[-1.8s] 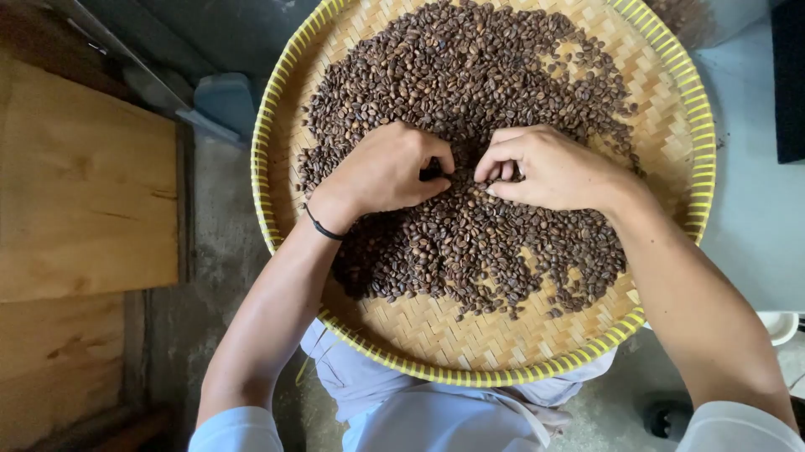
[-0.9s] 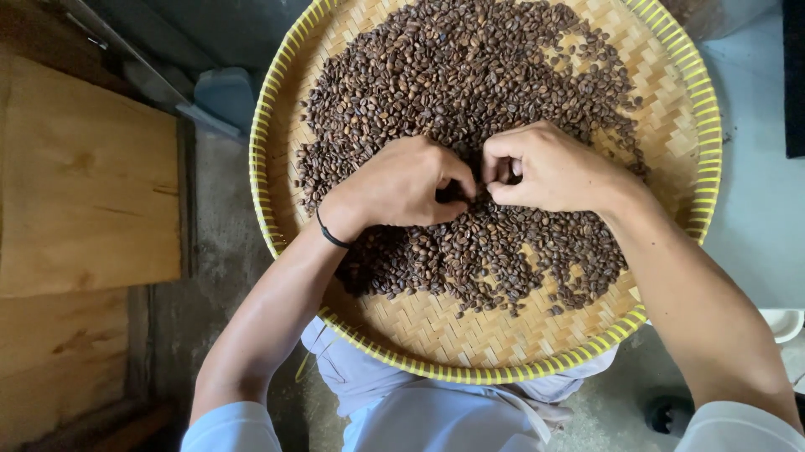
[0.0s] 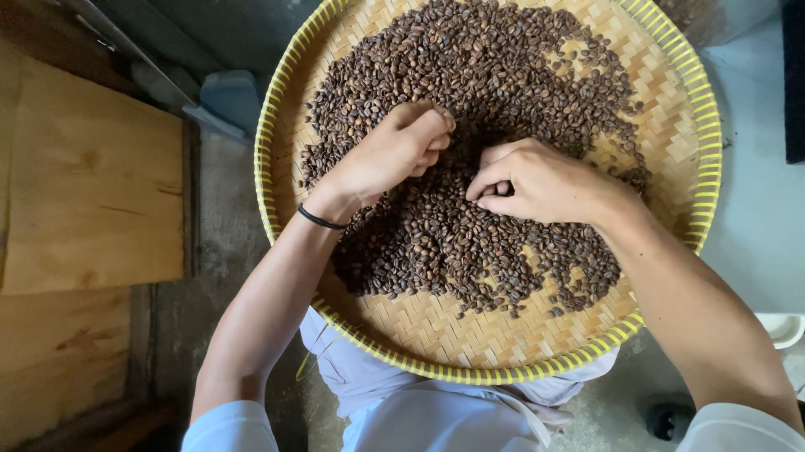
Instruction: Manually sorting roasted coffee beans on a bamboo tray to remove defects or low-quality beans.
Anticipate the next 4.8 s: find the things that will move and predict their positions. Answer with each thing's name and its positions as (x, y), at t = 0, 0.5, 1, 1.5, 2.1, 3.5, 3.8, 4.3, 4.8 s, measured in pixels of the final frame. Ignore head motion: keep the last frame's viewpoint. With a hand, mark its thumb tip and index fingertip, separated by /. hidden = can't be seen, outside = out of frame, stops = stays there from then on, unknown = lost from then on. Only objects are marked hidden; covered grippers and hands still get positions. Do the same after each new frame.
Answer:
small handful of defective coffee beans: hidden (444, 131) (473, 135) (475, 135) (520, 110) hidden hidden hidden hidden
left hand: (445, 120)/(451, 138) (448, 103)/(464, 112) (429, 74)/(504, 110) (421, 67)/(513, 104) (503, 54)/(541, 46) (439, 247)/(449, 225) (447, 252)/(457, 228) (450, 257)/(458, 232) (459, 264)/(461, 237)
right hand: (488, 200)/(475, 202) (495, 169)/(487, 171) (494, 119)/(481, 115) (531, 78)/(510, 71) (547, 66)/(491, 95) outside outside outside (602, 34)/(569, 34)

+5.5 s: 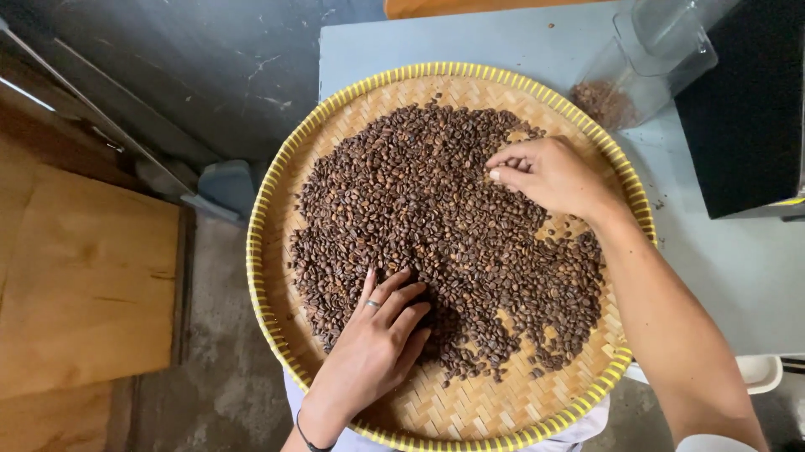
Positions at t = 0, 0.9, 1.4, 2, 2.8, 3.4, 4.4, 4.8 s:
left hand: (429, 332)/(428, 307) (428, 329)/(429, 306) (429, 327)/(428, 305) (430, 332)/(429, 306) (442, 187)/(444, 157) stops
right hand: (492, 175)/(487, 169) (515, 153)/(507, 144) (519, 169)/(512, 164) (516, 172)/(508, 163) (508, 170)/(508, 160) (509, 172)/(506, 164) (479, 176)/(470, 168) (495, 170)/(485, 166)

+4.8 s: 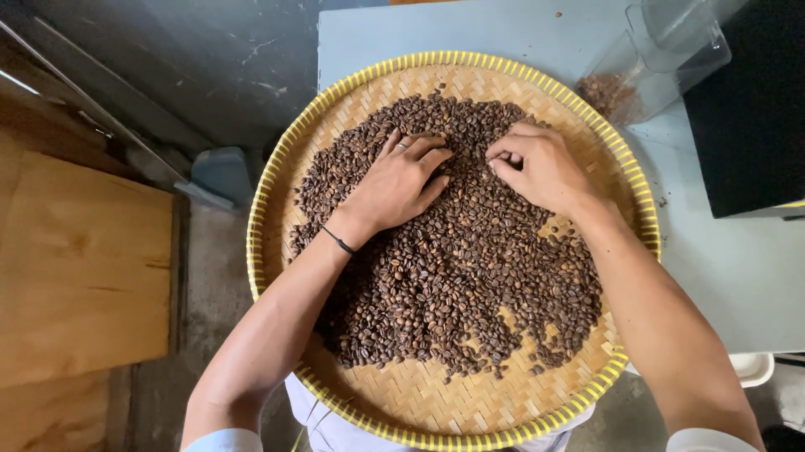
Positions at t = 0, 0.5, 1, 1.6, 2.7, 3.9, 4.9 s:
left hand: (447, 181)/(449, 155) (444, 170)/(452, 150) (433, 156)/(434, 143) (430, 140)/(469, 168) (384, 136)/(400, 128) (420, 146)/(435, 164) (463, 225)/(451, 234)
right hand: (499, 164)/(488, 159) (520, 156)/(512, 151) (470, 199)/(460, 195) (461, 180)/(449, 172) (461, 208)/(457, 204) (546, 133)/(531, 125) (468, 125)/(454, 122)

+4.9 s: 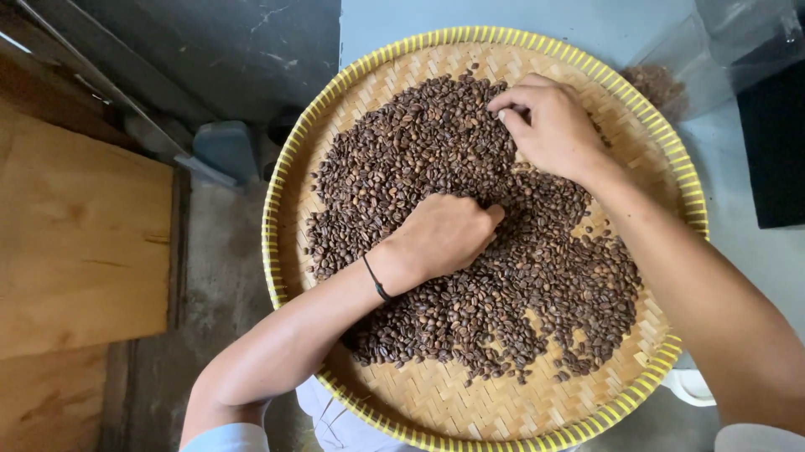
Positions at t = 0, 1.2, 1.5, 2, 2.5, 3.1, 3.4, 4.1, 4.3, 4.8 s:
left hand: (495, 222)/(480, 231) (508, 242)/(506, 230) (511, 219)/(513, 222) (447, 129)/(496, 167) (420, 106)/(430, 124) (402, 135)/(412, 121) (402, 129)/(410, 120) (358, 107)/(359, 109) (370, 117)/(372, 108) (380, 111)/(388, 116)
right hand: (505, 114)/(488, 109) (536, 142)/(531, 132) (540, 130)/(534, 118) (534, 148)/(524, 134) (500, 142)/(485, 135) (463, 185)/(445, 173) (479, 186)/(467, 180) (483, 144)/(474, 135) (463, 163)/(450, 147) (435, 163)/(426, 151)

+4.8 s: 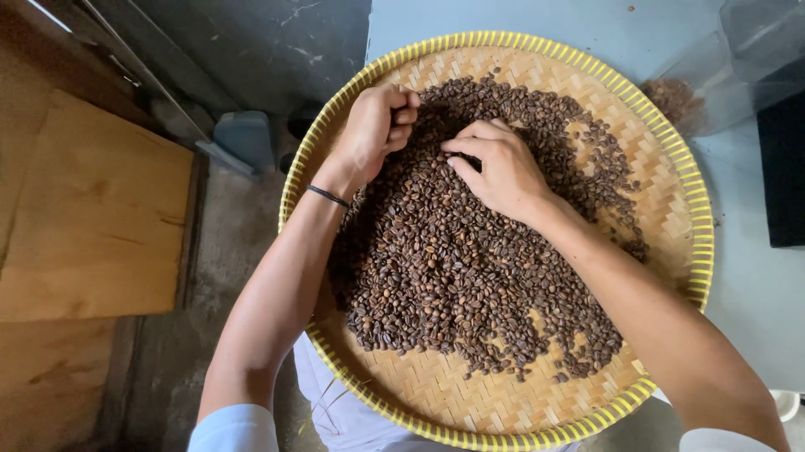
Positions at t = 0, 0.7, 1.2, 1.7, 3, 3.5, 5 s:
small handful of defective coffee beans: hidden hidden hidden hidden hidden (405, 123) (443, 146)
left hand: (404, 104)/(411, 109) (427, 159)/(437, 150) (424, 160)/(434, 148) (426, 162)/(431, 150) (421, 103)/(416, 114) (414, 102)/(420, 100) (430, 93)/(480, 124)
right hand: (453, 160)/(444, 147) (486, 157)/(477, 152) (511, 152)/(501, 142) (506, 167)/(497, 164) (546, 142)/(537, 136) (513, 180)/(504, 178) (518, 175)/(509, 173)

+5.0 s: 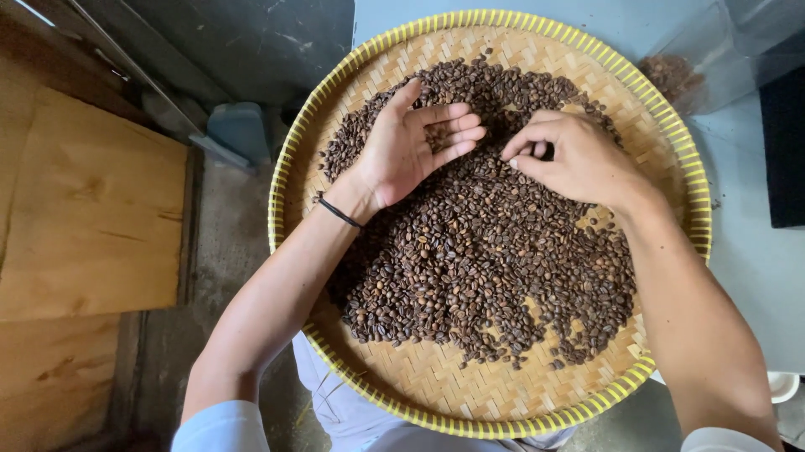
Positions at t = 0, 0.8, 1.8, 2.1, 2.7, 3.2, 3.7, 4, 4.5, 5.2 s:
small handful of defective coffee beans: (435, 136) (456, 151) hidden hidden (460, 155) (482, 138) (506, 150) (518, 155) hidden hidden
left hand: (419, 80)/(473, 111) (422, 91)/(492, 127) (430, 99)/(420, 125) (429, 97)/(435, 124) (441, 98)/(486, 133) (453, 90)/(506, 101) (524, 123)/(558, 78) (504, 97)/(505, 61) (483, 316)/(482, 257) (484, 345)/(480, 302)
right hand: (514, 163)/(505, 161) (508, 150)/(500, 142) (540, 171)/(534, 165) (543, 174)/(536, 169) (503, 140)/(484, 124) (532, 104)/(501, 124) (547, 101)/(480, 119) (517, 100)/(495, 137) (583, 114)/(613, 145) (764, 3)/(715, 9)

